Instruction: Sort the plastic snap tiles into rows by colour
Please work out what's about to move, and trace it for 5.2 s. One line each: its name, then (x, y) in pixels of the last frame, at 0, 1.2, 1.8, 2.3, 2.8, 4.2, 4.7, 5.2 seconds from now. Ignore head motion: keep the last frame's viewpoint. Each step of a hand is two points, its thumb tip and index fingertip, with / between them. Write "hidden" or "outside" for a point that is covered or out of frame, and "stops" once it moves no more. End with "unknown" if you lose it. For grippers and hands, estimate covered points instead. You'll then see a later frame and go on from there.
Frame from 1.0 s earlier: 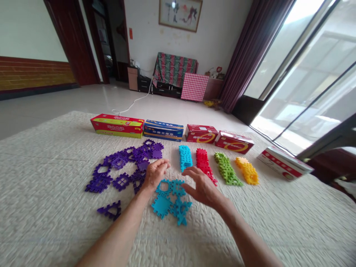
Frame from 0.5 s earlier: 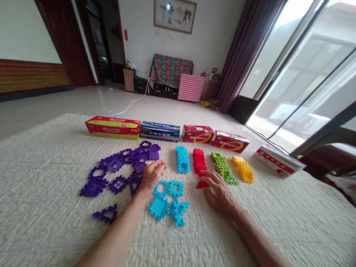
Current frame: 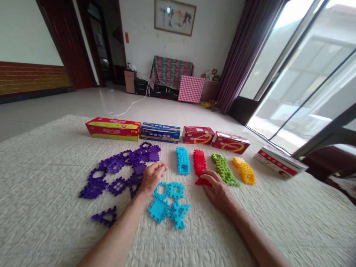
cyan square window tile: (176, 190) (176, 190) (182, 172) (182, 171) (182, 171) (182, 171) hidden hidden
cyan square tile with round hole: (161, 190) (161, 190) (161, 190) (161, 190) (161, 190) (173, 189) (183, 173) (183, 175)
right hand: (205, 185)/(200, 178) (184, 198)/(177, 187) (187, 180)/(181, 170) (188, 178)/(182, 170) (173, 192)/(167, 186) (177, 195)/(170, 190) (187, 179)/(182, 168) (186, 182)/(176, 178)

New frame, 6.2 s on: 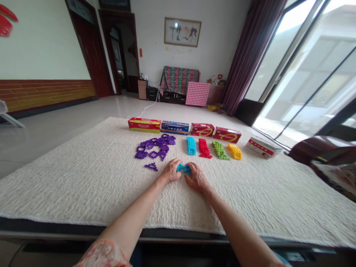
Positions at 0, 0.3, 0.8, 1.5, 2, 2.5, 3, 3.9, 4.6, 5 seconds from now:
solid cyan square tile: (180, 168) (180, 169) (180, 169) (183, 160) (183, 157) (188, 152) (192, 151) hidden hidden hidden
cyan triangle tile: (187, 170) (187, 167) (190, 165) (192, 165) (191, 164) (193, 160) (194, 159) (195, 157) (193, 155) hidden
cyan triangle tile: (189, 172) (190, 169) (196, 163) (198, 162) (196, 160) (199, 155) (200, 154) (200, 153) (201, 153) (197, 154)
left hand: (178, 172)/(184, 162) (180, 172)/(185, 167) (181, 171)/(186, 167) (185, 161)/(187, 153) (186, 159)/(185, 152) (189, 152)/(190, 151) (191, 150)/(196, 146) (195, 155)/(197, 153) (192, 149)/(194, 147) (198, 150)/(197, 153)
right hand: (187, 175)/(186, 165) (191, 171)/(187, 166) (195, 165)/(193, 163) (198, 164)/(198, 159) (197, 161)/(195, 160) (200, 157)/(199, 155) stops

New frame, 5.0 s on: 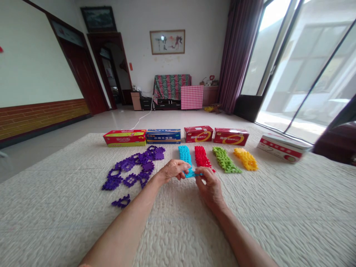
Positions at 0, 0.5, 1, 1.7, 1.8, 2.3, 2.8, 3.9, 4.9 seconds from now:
pile of purple snap tiles: (133, 168) (133, 168) (133, 168) (133, 168) (133, 168) (133, 168) (143, 164) (139, 166) (145, 167)
purple triangle tile: (122, 202) (122, 202) (122, 202) (122, 202) (122, 202) (122, 202) (127, 195) (147, 184) (147, 184)
left hand: (191, 166)/(191, 170) (189, 169)/(190, 163) (184, 171)/(187, 168) (178, 162)/(182, 160) (176, 160)/(180, 158) (130, 157)/(131, 153) (130, 159)/(131, 157) (126, 171)/(128, 165) (144, 150)/(147, 148)
right hand: (198, 177)/(195, 174) (197, 175)/(195, 171) (196, 180)/(191, 176) (194, 179)/(192, 177) (194, 179)/(192, 177) (148, 199)/(142, 194) (127, 197)/(122, 195) (150, 165)/(153, 161) (155, 163)/(158, 158)

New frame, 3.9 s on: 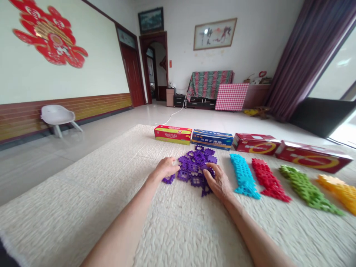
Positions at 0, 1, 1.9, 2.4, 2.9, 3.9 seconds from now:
solid purple square tile: hidden (209, 151) (209, 151) (209, 151) (209, 151) (215, 155)
left hand: (178, 168)/(177, 162) (192, 151)/(193, 149) (194, 151)/(195, 149) (194, 146)/(197, 148) stops
right hand: (206, 170)/(206, 165) (211, 169)/(211, 163) (205, 155)/(206, 155) (207, 155)/(205, 155) (210, 154)/(207, 150) (219, 159)/(213, 153)

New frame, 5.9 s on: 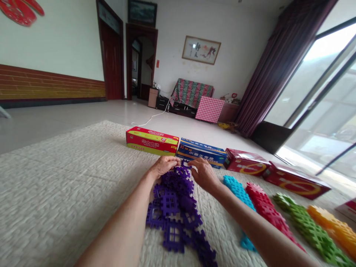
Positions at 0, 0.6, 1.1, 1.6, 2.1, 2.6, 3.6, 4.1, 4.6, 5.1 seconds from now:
purple square tile with round hole: (186, 164) (199, 165) (206, 192) (209, 177) hidden hidden hidden hidden hidden hidden
purple square frame tile: hidden hidden hidden (184, 173) (184, 173) (198, 171) (210, 176) (208, 178) (208, 178) hidden
purple square cut-out tile: hidden hidden hidden hidden hidden hidden (187, 186) (187, 186) (187, 186) (210, 175)
right hand: (193, 170)/(187, 167) (206, 162)/(202, 162) (210, 200)/(203, 189) (214, 182)/(209, 175) (200, 178)/(190, 169) (199, 169)/(191, 166) (216, 180)/(208, 170) (205, 187)/(196, 180) (196, 193)/(187, 182) (218, 179)/(210, 169)

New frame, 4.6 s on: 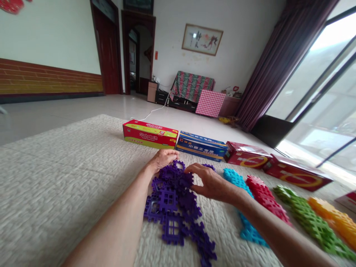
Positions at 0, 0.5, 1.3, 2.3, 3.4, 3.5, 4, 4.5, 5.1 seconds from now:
purple square cut-out tile: (186, 179) (210, 168) (209, 169) (209, 169) hidden hidden hidden hidden hidden
purple square tile with round hole: hidden (182, 180) (183, 179) (208, 192) (210, 168) stops
purple square tile with arched hole: hidden (180, 166) (180, 166) (180, 166) (180, 166) (180, 166) (178, 165) (176, 163) (201, 186)
right hand: (195, 186)/(186, 175) (218, 172)/(210, 162) (190, 186)/(185, 189) (221, 198)/(202, 184) (214, 170)/(209, 162) (211, 171)/(204, 165) (184, 169)/(179, 165) (182, 168)/(179, 165) (205, 176)/(197, 178)

